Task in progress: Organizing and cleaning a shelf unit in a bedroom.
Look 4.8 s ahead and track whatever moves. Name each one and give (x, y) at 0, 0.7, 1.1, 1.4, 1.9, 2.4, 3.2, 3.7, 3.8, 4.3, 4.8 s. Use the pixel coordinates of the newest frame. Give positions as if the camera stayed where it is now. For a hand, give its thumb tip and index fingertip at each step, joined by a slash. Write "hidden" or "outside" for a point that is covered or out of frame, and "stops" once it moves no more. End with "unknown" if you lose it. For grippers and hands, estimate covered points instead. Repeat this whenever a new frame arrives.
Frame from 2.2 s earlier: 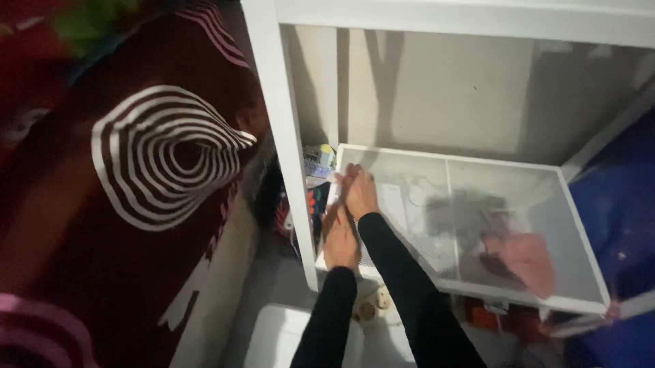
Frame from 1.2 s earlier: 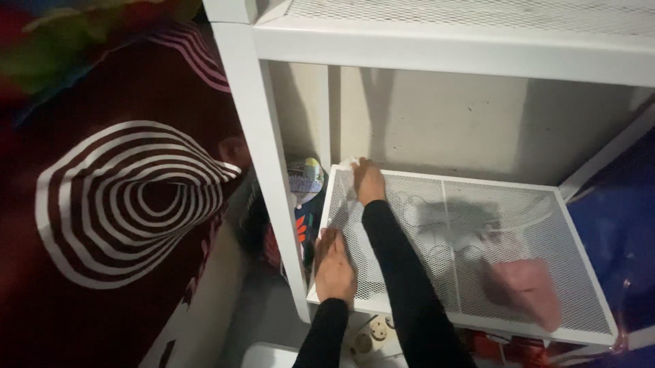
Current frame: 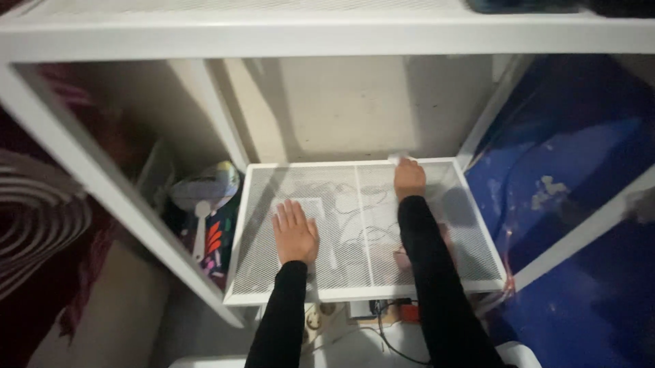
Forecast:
small white wipe: (398, 158) (359, 156) (440, 159) (444, 160) (459, 210) (477, 257) (347, 294) (393, 280) (439, 271) (456, 270) (582, 207)
left hand: (310, 218)/(291, 201) (348, 207)/(328, 188) (347, 212)/(327, 191) (347, 214)/(328, 194) (342, 216)/(324, 198) (341, 265)/(328, 241) (332, 291)/(335, 285) (349, 299)/(357, 293) (345, 298)/(351, 288) (351, 293)/(346, 284) (352, 284)/(347, 278)
right hand: (400, 169)/(402, 166) (359, 166)/(358, 161) (443, 165)/(442, 159) (445, 168)/(445, 164) (452, 221)/(456, 226) (464, 271)/(465, 272) (355, 292)/(348, 291) (395, 283)/(392, 273) (441, 277)/(443, 268) (458, 275)/(459, 272) (601, 213)/(602, 197)

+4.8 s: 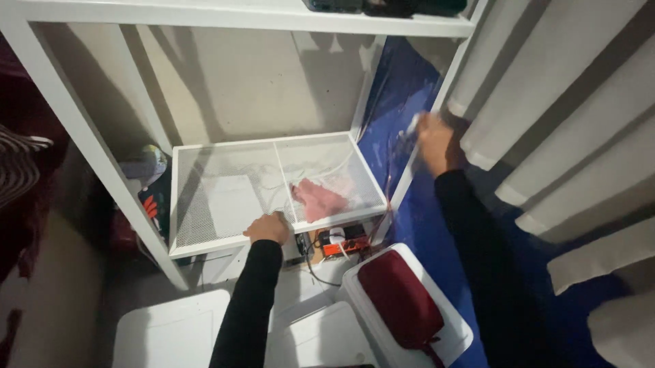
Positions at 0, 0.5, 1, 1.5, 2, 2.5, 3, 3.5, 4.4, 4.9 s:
small white wipe: (413, 125) (387, 185) (441, 57) (369, 84) (362, 96) (357, 105) (353, 112) (347, 120) (336, 136) (297, 139)
left hand: (278, 221)/(275, 220) (327, 223)/(322, 204) (331, 215)/(325, 199) (314, 200)/(309, 179) (316, 184)/(311, 171) (314, 186)/(313, 172) (317, 188)/(315, 173) (323, 195)/(319, 176) (238, 210)/(224, 196) (235, 210)/(221, 196)
right hand: (422, 125)/(422, 115) (391, 193)/(391, 191) (453, 62)/(455, 52) (384, 91)/(383, 89) (387, 29)/(387, 16) (360, 108)/(360, 106) (356, 110)/(357, 108) (349, 149)/(351, 152) (300, 144)/(301, 144) (303, 141)/(304, 141)

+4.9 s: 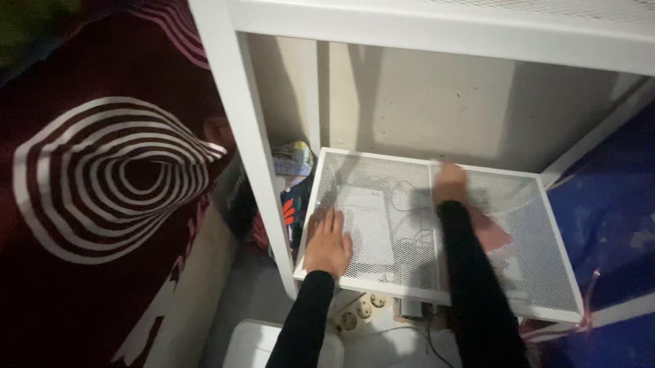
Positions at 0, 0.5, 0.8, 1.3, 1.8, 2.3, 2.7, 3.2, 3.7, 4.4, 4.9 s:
small white wipe: (438, 167) (337, 95) (333, 107) (328, 126) (325, 148) (323, 171) (320, 218) (277, 208) (369, 271) (436, 317) hidden
pink cloth: (485, 230) (485, 230) (485, 230) (485, 230) (485, 230) (485, 230) (485, 230) (485, 230) (485, 230) (485, 230) (462, 231)
left hand: (347, 235)/(337, 211) (353, 231)/(343, 208) (351, 232)/(342, 210) (347, 226)/(339, 204) (348, 225)/(338, 204) (345, 226)/(333, 208) (330, 244)/(323, 227) (252, 289)/(251, 275) (259, 306)/(259, 299) (291, 317)/(291, 311) (370, 303)/(371, 295)
right hand: (442, 170)/(444, 170) (345, 98)/(342, 113) (329, 44)/(334, 37) (331, 122)/(331, 127) (311, 71)/(314, 70) (331, 170)/(323, 168) (328, 220)/(323, 213) (314, 216)/(279, 193) (359, 285)/(343, 266) (446, 305)/(448, 308) (467, 259)/(468, 260)

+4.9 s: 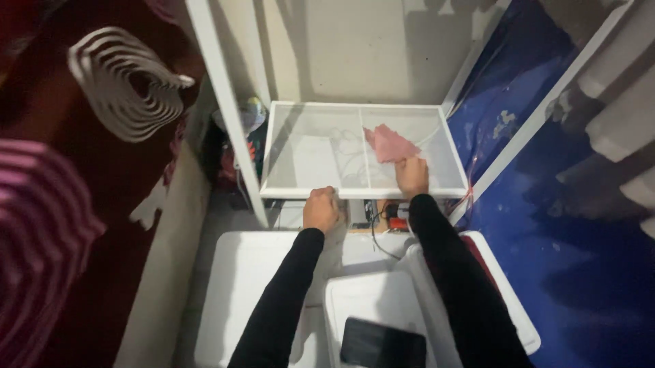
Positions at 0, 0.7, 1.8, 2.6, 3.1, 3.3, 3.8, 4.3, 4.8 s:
pink cloth: (391, 145) (425, 114) (380, 129) (428, 126) (303, 135) (387, 140) (389, 173) (335, 215) (329, 212)
white lidded plastic box: (251, 296) (251, 296) (251, 296) (251, 296) (251, 296) (251, 296) (251, 296) (251, 296) (281, 277)
left hand: (331, 202)/(331, 197) (346, 188)/(345, 189) (343, 170)/(329, 154) (341, 168)/(327, 151) (337, 176)/(325, 156) (334, 170)/(321, 151) (311, 181)/(307, 172) (225, 197)/(225, 203) (232, 235)/(226, 232)
right hand: (395, 161)/(397, 163) (420, 117)/(416, 113) (372, 122)/(376, 117) (411, 119)/(415, 115) (297, 136)/(288, 128) (382, 140)/(376, 127) (379, 170)/(379, 175) (334, 220)/(326, 218) (327, 225)/(317, 208)

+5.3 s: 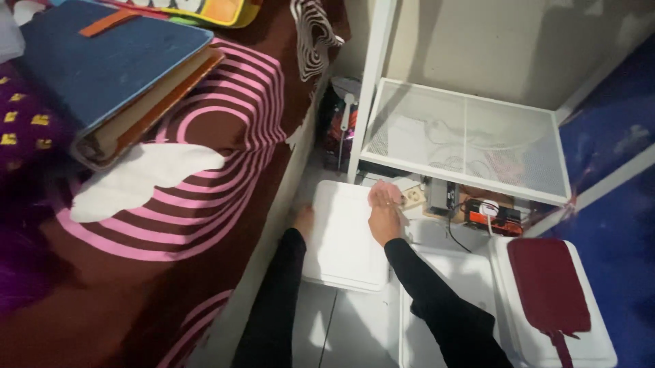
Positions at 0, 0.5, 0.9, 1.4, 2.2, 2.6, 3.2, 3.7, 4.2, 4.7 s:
pink cloth: (385, 195) (345, 186) (337, 236) (360, 208) (340, 257) (371, 238) (456, 124) (482, 88) (468, 99) (472, 135)
white lidded plastic box: (346, 235) (354, 231) (357, 226) (356, 230) (358, 230) (352, 231) (402, 177) (433, 138) (423, 144) (420, 145)
left hand: (320, 206)/(319, 202) (318, 200)/(321, 197) (310, 190)/(322, 193) (328, 199)/(312, 199) (333, 202)/(316, 207) (332, 197)/(324, 202) (382, 127)/(380, 143) (414, 87)/(403, 105) (401, 96)/(387, 113) (399, 95)/(383, 112)
right hand: (377, 210)/(374, 191) (334, 200)/(326, 186) (327, 252)/(318, 246) (357, 223)/(340, 207) (346, 276)/(327, 268) (381, 258)/(359, 245) (461, 147)/(448, 123) (487, 106)/(479, 83) (473, 115)/(466, 98) (469, 155)/(460, 135)

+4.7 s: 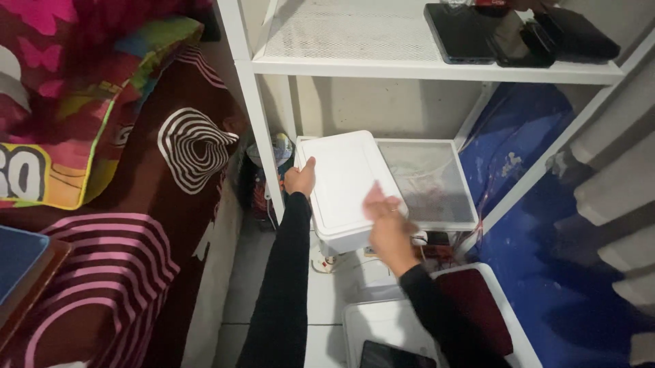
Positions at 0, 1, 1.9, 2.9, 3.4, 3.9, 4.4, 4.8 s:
pink cloth: (378, 203) (329, 202) (399, 183) (370, 142) (311, 150) (364, 127) (326, 136) (319, 145)
white lidded plastic box: (350, 186) (355, 180) (356, 180) (354, 182) (362, 184) (358, 182) (362, 178) (363, 176)
left hand: (314, 159)/(305, 174) (317, 154)/(306, 165) (318, 154)/(308, 161) (318, 157)/(313, 164) (320, 162)/(314, 168) (323, 157)/(313, 165) (323, 157)/(313, 166) (315, 155)/(314, 158)
right hand: (380, 223)/(368, 206) (322, 218)/(319, 205) (408, 183)/(401, 181) (354, 145)/(353, 135) (307, 152)/(300, 152) (359, 122)/(361, 119) (309, 143)/(306, 139) (307, 157)/(301, 157)

